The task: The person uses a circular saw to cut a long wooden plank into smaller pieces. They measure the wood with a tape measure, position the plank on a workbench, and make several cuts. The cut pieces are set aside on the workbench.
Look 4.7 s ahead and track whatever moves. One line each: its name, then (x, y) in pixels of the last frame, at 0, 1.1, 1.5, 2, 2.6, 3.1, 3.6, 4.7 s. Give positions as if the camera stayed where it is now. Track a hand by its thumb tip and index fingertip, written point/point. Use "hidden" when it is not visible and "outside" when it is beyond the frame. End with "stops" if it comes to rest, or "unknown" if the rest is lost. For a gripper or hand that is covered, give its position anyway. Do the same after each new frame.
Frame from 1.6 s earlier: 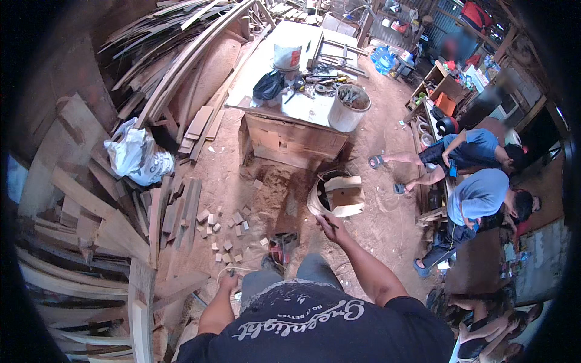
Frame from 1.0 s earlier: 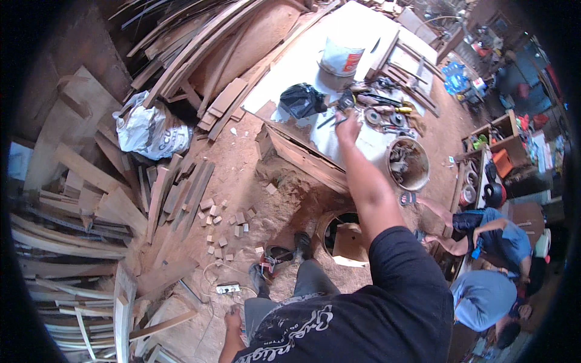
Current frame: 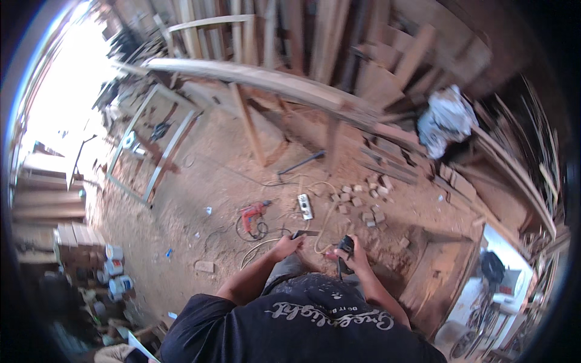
yellow and black tape measure: (346, 247) (184, 168) (181, 126) (172, 120) (154, 132) (159, 158) (150, 126) (156, 94)
metal try square: (302, 233) (201, 157) (194, 93) (198, 73) (157, 54) (158, 56) (156, 59) hidden
dark marking pen: hidden (217, 150) (217, 95) (212, 79) (170, 53) (166, 58) (163, 62) (163, 95)
left hand: (306, 238)/(302, 247) (182, 167)/(191, 166) (181, 123)/(188, 127) (171, 115)/(178, 117) (154, 130)/(157, 131) (160, 155)/(161, 159) (151, 123)/(153, 127) (157, 98)/(164, 97)
right hand: (336, 251)/(349, 237) (204, 158)/(206, 153) (202, 97)/(206, 97) (205, 79)/(207, 82) (162, 55)/(164, 58) (164, 55)/(165, 55) (163, 60)/(163, 59) (160, 93)/(164, 91)

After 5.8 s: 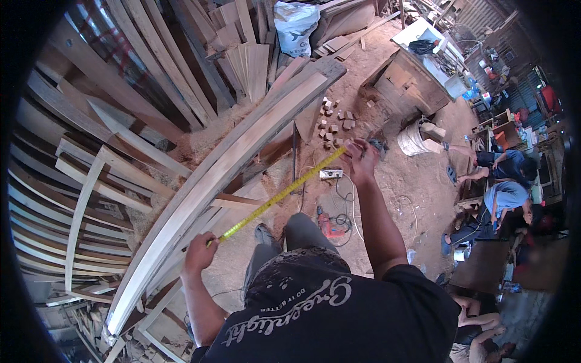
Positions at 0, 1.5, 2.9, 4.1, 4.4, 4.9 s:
yellow and black tape measure: (211, 242) (201, 188) (199, 193) (200, 192) (201, 187) (203, 179)
dark marking pen: (363, 152) (336, 85) (338, 85) (335, 87) (334, 88) (340, 87)
left hand: (218, 242)/(214, 240) (201, 199)/(197, 203) (204, 194)/(198, 201) stops
right hand: (349, 143)/(354, 139) (322, 82)/(325, 81) (324, 82)/(327, 80) (323, 85)/(324, 82) (321, 83)/(324, 81) (329, 82)/(326, 81)

